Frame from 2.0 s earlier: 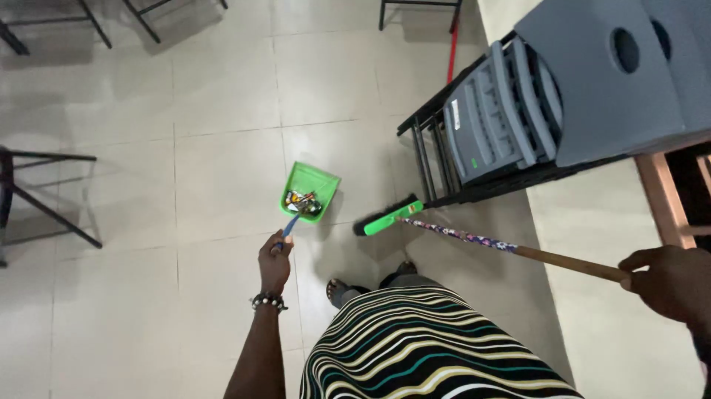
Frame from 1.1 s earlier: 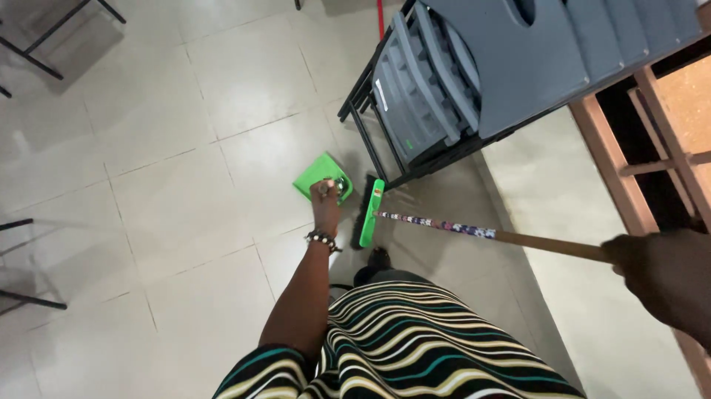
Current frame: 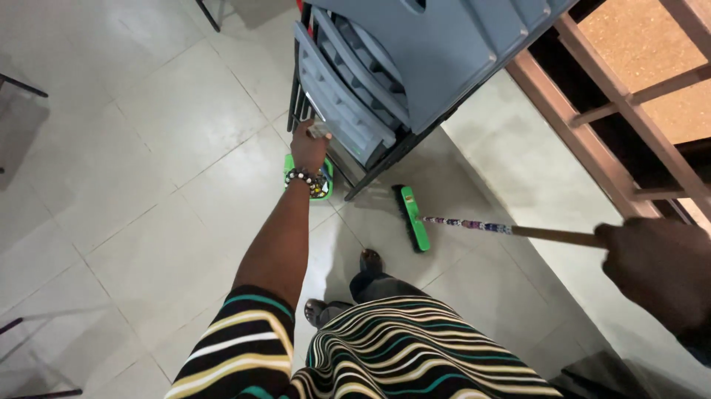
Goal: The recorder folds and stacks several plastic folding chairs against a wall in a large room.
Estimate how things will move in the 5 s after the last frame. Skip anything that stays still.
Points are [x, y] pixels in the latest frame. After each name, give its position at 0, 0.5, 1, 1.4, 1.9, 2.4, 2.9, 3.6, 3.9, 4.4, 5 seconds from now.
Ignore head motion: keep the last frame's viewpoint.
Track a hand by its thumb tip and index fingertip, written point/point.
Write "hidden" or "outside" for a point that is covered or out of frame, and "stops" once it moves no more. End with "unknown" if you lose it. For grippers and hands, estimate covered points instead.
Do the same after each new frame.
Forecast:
green dustpan with blue handle: [309, 180] [332, 163] stops
green broom with patterned handle: [489, 227] [502, 213] [508, 168] [506, 178] [490, 158] stops
left hand: [328, 135]/[313, 122] [326, 218]/[327, 208] [269, 232]/[271, 229] [293, 253]/[299, 247] [189, 310]/[207, 313] outside outside outside outside outside outside
right hand: [618, 250]/[614, 240] [620, 204]/[624, 209] [624, 123]/[627, 129] [557, 149]/[567, 143] [276, 269]/[273, 268] [87, 394]/[111, 385] outside outside outside outside outside

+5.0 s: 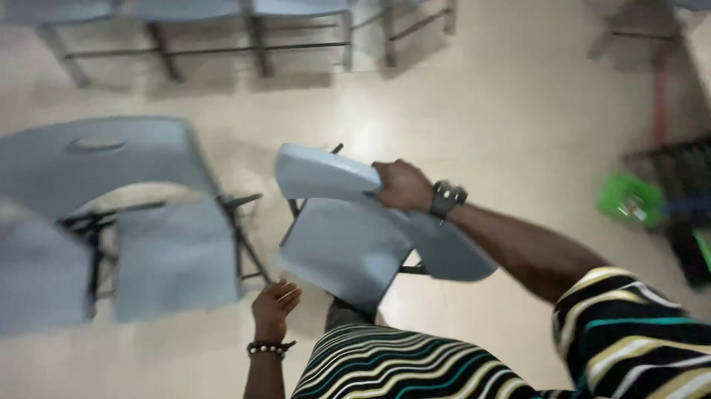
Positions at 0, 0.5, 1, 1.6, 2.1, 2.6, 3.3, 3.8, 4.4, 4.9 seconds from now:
gray plastic folding chair: [361, 233] [454, 285] [552, 347] [505, 303] [550, 294] [655, 217] outside [701, 85] outside outside
left hand: [273, 286]/[284, 283] [335, 281]/[335, 271] [440, 300]/[433, 299] [479, 288]/[477, 300] [490, 239]/[487, 240] [615, 149]/[634, 96] [686, 35]/outside [698, 12]/[680, 9] outside outside
right hand: [377, 197]/[377, 183] outside outside [576, 317]/[584, 300] [595, 277]/[600, 282] [645, 198]/[652, 208] outside outside outside outside

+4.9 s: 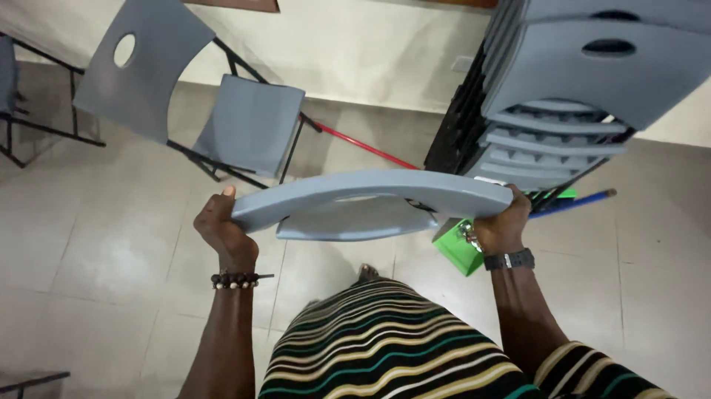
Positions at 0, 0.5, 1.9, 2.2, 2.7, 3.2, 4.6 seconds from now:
gray plastic folding chair: [361, 211] [410, 127] [454, 23] [466, 28] [517, 28] stops
gray plastic folding chair: [217, 113] [217, 113] [217, 113] [217, 113] [217, 113] [350, 121] [331, 159]
left hand: [228, 191]/[230, 220] [304, 96]/[306, 102] outside outside [377, 107]/[367, 105] [295, 70]/[275, 53] [275, 77]/[258, 89]
right hand: [508, 187]/[503, 188] [548, 123]/[540, 120] outside outside [517, 147]/[519, 136] unknown

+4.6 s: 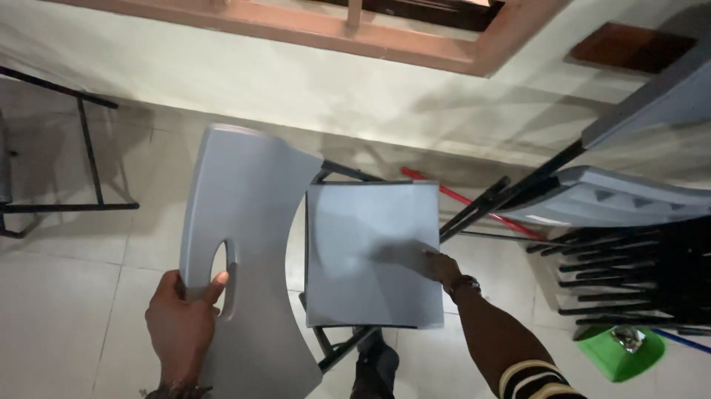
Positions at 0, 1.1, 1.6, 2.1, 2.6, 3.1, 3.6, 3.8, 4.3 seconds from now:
gray plastic folding chair: [322, 255] [366, 322] [471, 348] [509, 277] [501, 220] [478, 173] [471, 164] [409, 135] [409, 135]
left hand: [228, 273]/[200, 287] outside outside outside [658, 288]/[665, 231] [612, 171]/[638, 100] [593, 178]/[623, 106] [556, 208]/[552, 141] outside
right hand: [428, 262]/[424, 256] [370, 341]/[367, 333] [427, 359]/[429, 347] [498, 311]/[492, 309] [516, 277]/[510, 288] [502, 237]/[487, 243] [518, 279]/[507, 282] [506, 325]/[499, 326] outside

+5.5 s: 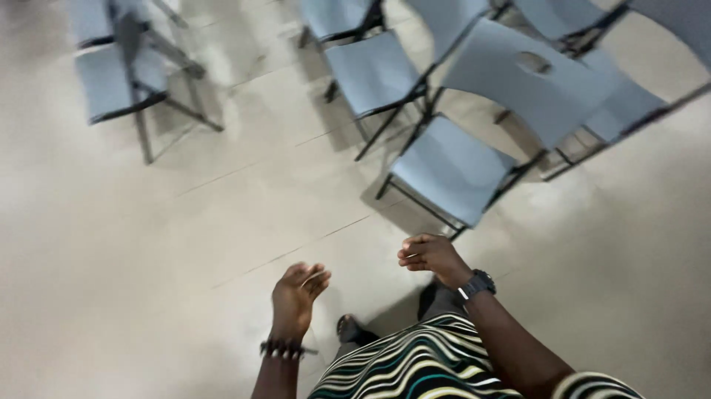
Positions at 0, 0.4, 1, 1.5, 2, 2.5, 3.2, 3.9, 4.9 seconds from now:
gray plastic folding chair: [483, 144] [483, 144] [363, 142] [273, 170] [308, 396] [322, 383] outside outside outside
left hand: [303, 271]/[304, 266] [281, 252]/[288, 255] [318, 238]/[323, 248] [292, 300]/[300, 301] outside outside outside outside outside
right hand: [406, 244]/[402, 244] [412, 160]/[412, 164] [402, 87]/[410, 74] [277, 144]/[281, 143] [270, 298]/[272, 299] [271, 323]/[254, 300] outside outside outside

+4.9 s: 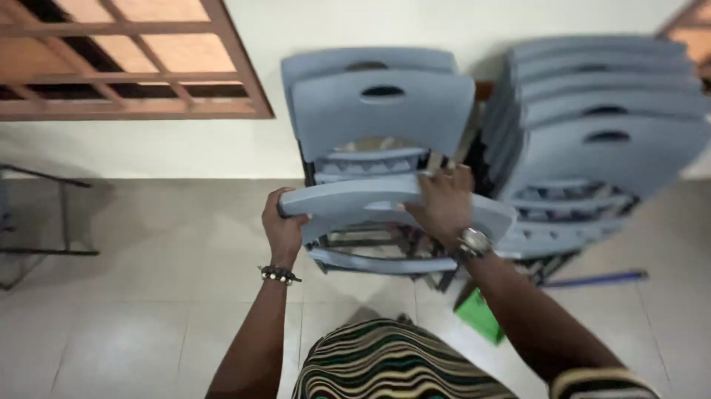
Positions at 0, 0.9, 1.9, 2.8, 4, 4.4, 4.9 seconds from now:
gray plastic folding chair: [389, 227] [388, 198] [394, 191] [341, 214] hidden hidden hidden
left hand: [302, 214]/[292, 196] [303, 183]/[301, 174] [276, 155]/[292, 160] [294, 283]/[299, 290] outside outside outside
right hand: [402, 208]/[417, 176] [467, 189]/[476, 185] [504, 139]/[488, 137] [473, 272]/[459, 282] outside outside outside

